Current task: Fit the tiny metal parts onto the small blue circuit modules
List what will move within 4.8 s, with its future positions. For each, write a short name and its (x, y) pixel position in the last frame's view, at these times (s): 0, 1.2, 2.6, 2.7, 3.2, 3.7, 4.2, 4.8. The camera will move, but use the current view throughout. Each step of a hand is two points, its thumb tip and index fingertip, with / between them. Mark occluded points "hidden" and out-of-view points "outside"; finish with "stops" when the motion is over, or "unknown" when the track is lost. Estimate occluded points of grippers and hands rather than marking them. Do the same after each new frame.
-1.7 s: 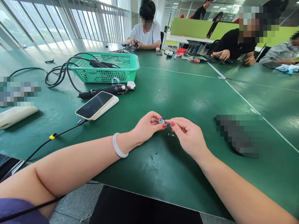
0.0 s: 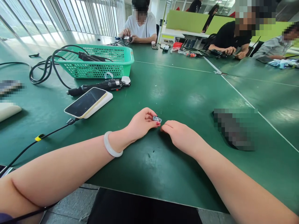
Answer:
tiny silver metal part: hidden (160, 130) (160, 122) (160, 121) (160, 122) (160, 121) hidden hidden
left hand: (159, 123)/(156, 117) (157, 122)/(159, 114) (162, 126)/(163, 121) (162, 126)/(163, 121) (163, 126)/(162, 120) (163, 126)/(161, 119) (162, 119)/(164, 115) (125, 120)/(125, 115)
right hand: (170, 131)/(163, 135) (165, 128)/(162, 133) (165, 121)/(162, 125) (165, 121)/(162, 125) (166, 121)/(162, 124) (166, 125)/(162, 123) (163, 122)/(162, 122) (170, 121)/(166, 116)

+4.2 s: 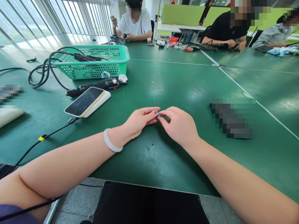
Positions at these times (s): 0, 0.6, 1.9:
small blue circuit module: (158, 115) hidden (105, 123)
left hand: (158, 114)/(160, 110) (123, 117)/(123, 113) (110, 123)/(107, 123)
right hand: (159, 117)/(159, 117) (166, 116)/(163, 111) (165, 118)/(160, 112)

